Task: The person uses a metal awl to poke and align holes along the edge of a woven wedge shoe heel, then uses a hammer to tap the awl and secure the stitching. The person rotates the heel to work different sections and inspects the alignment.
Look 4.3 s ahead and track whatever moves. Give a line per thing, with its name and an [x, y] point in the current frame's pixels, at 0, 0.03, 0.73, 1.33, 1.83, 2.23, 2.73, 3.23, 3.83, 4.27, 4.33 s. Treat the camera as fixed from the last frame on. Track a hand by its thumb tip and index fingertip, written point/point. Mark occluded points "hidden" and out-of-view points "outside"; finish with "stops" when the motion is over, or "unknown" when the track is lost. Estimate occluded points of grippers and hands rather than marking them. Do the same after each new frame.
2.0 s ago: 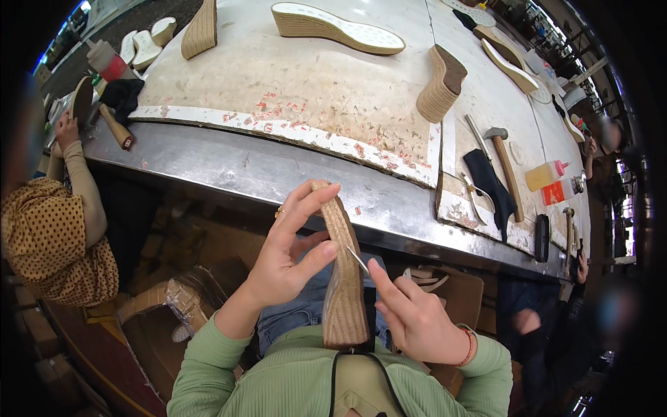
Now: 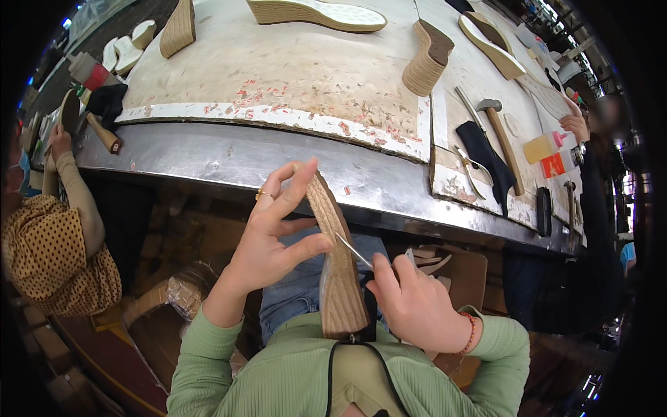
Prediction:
left hand: [335, 245]/[316, 161] [334, 241]/[315, 159] [325, 217]/[303, 156] [333, 225]/[313, 161] [336, 224]/[313, 157] [332, 223]/[310, 156] [322, 220]/[295, 152] [323, 223]/[293, 154] [330, 252]/[310, 161] stops
right hand: [374, 286]/[380, 261] [372, 287]/[377, 259] [371, 288]/[370, 280] [372, 298]/[383, 296] [376, 284]/[384, 302] [368, 286]/[384, 288] [373, 288]/[378, 283] [365, 284]/[371, 284] [375, 284]/[386, 285] [375, 286]/[387, 306] [371, 290]/[383, 302]

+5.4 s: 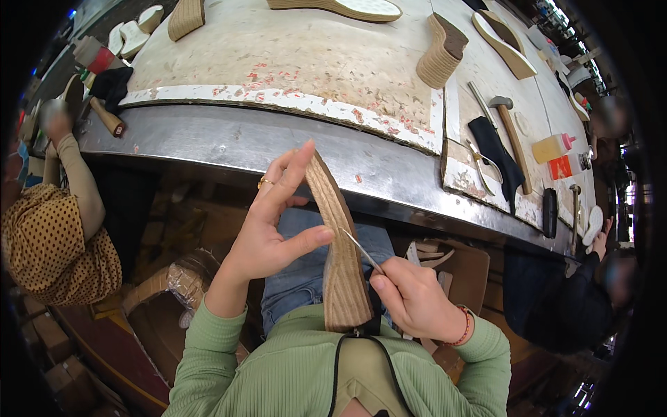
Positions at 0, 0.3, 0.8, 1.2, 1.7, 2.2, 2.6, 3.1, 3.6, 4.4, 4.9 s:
jute-wrapped wedge sole: [342, 244] [341, 243] [341, 241] [341, 241] [342, 242] [342, 242] [343, 242] [343, 243] [343, 242] [332, 231] [331, 227]
awl with yellow handle: [387, 279] [389, 278] [392, 280] [394, 278] [393, 278] [393, 279] [392, 284] [382, 281] [395, 275] [380, 268] [381, 264]
right hand: [372, 283]/[381, 281] [375, 282]/[386, 282] [378, 284]/[388, 283] [379, 279]/[390, 281] [379, 282]/[389, 282] [375, 289]/[387, 283] [374, 287]/[387, 300] [367, 284]/[380, 282] [382, 292]/[383, 256] [382, 280]/[363, 238] [382, 284]/[362, 240]

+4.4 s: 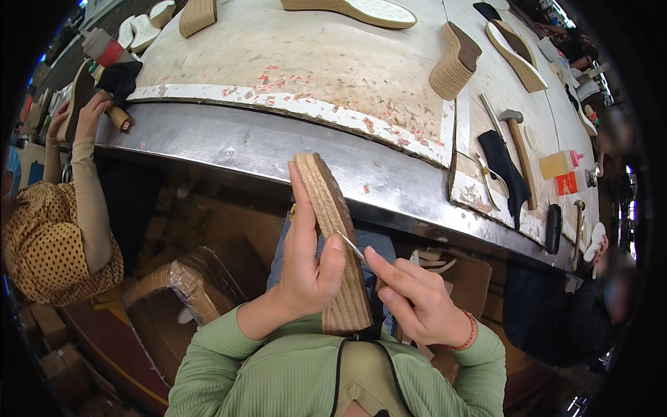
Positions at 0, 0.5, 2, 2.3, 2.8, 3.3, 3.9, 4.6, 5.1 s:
jute-wrapped wedge sole: [338, 242] [337, 237] [340, 226] [355, 130] [342, 100] [327, 173] [323, 174] [325, 156] [326, 149]
awl with yellow handle: [384, 279] [383, 275] [404, 253] [459, 222] [469, 206] [469, 193] [419, 99] stops
hammer with wooden handle: [522, 154] [522, 154] [522, 154] [522, 154] [522, 154] [522, 154] [522, 154] [528, 137] [438, 153]
left hand: [336, 237]/[287, 164] [339, 241]/[291, 169] [361, 253]/[312, 168] [359, 178]/[389, 64] [383, 127]/[388, 77] [348, 206]/[373, 174] [296, 197]/[296, 127] [365, 197]/[350, 151] [392, 192]/[345, 157]
right hand: [385, 291]/[368, 250] [384, 295]/[367, 252] [388, 266]/[386, 219] [429, 226]/[446, 188] [447, 199]/[452, 179] [446, 204]/[452, 174] [427, 121]/[418, 89] [523, 141]/[528, 134] [431, 179]/[451, 163]

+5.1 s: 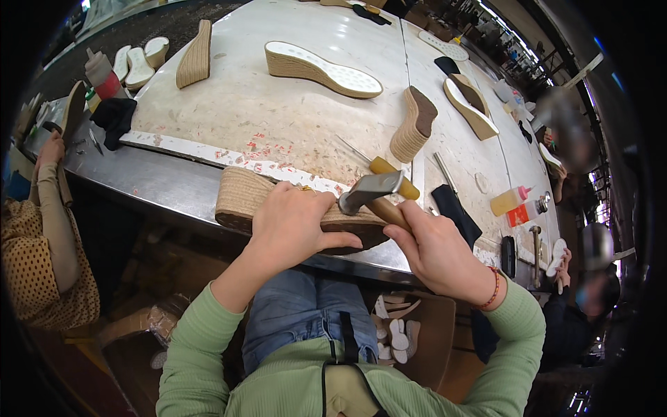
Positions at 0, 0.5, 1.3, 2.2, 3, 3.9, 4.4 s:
jute-wrapped wedge sole: [302, 212] [302, 214] [306, 216] [317, 225] [314, 223] [307, 217] [309, 220]
hammer with wooden handle: [394, 214] [449, 202] [445, 214] [508, 238] [511, 237] [450, 265] [485, 195]
left hand: [358, 246]/[318, 217] [354, 249]/[318, 221] [350, 254]/[313, 225] [349, 257]/[316, 226] [351, 251]/[320, 223] [353, 242]/[330, 219] [357, 241]/[349, 212]
right hand: [389, 234]/[405, 219] [402, 230]/[412, 209] [419, 238]/[428, 207] [444, 253]/[451, 226] [456, 257]/[464, 240] [399, 261]/[414, 244] [478, 194]/[485, 199]

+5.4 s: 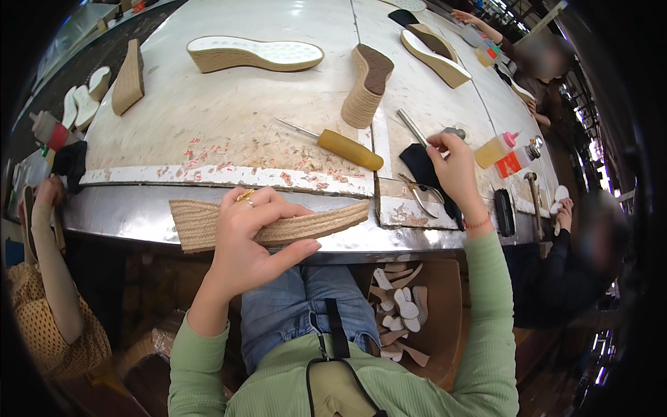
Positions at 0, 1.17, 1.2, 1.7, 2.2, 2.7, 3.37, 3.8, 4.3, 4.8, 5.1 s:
awl with yellow handle: [333, 144] [382, 251] [383, 251] [382, 248] [385, 252] [395, 238] [380, 255] [386, 254] [386, 253] [373, 254] [367, 259]
left hand: [313, 249]/[302, 221] [324, 255]/[308, 224] [324, 255]/[308, 223] [323, 249]/[308, 221] [326, 249]/[308, 223] [327, 253]/[310, 222] [303, 232]/[303, 225] [301, 233]/[302, 227] [301, 242]/[303, 234] [298, 233]/[299, 228] [309, 224]/[312, 222]
right hand: [431, 149]/[431, 141] [397, 269]/[361, 239] [396, 269]/[361, 239] [399, 266]/[361, 237] [404, 272]/[357, 243] [391, 230]/[363, 227] [392, 271]/[365, 238] [400, 270]/[362, 241] [389, 266]/[357, 239] [391, 276]/[354, 243] [373, 281]/[348, 245]

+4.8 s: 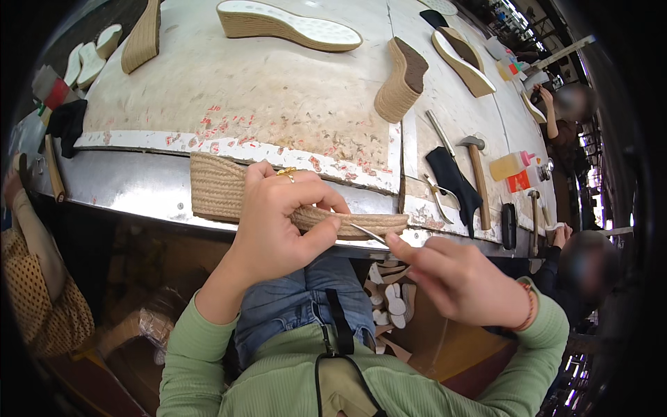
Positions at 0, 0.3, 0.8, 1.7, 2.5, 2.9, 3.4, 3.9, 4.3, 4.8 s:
awl with yellow handle: [409, 255] [395, 258] [433, 259] [419, 263] [419, 261] [413, 266] [408, 268] [421, 263] [451, 233] [442, 125]
left hand: [331, 224]/[332, 218] [344, 216]/[344, 214] [338, 208]/[339, 214] [345, 223]/[344, 220] [344, 223]/[337, 222] [353, 242]/[339, 217] [352, 253]/[343, 216] [357, 227]/[336, 219] [347, 244]/[331, 217] [336, 240]/[328, 204]
right hand: [418, 277]/[389, 242] [395, 280]/[381, 242] [422, 274]/[420, 250] [405, 277]/[418, 268] [407, 272]/[425, 265] [401, 274]/[414, 274] [391, 276]/[405, 273] [406, 275]/[420, 273] [426, 239]/[428, 234] [446, 125]/[448, 109]

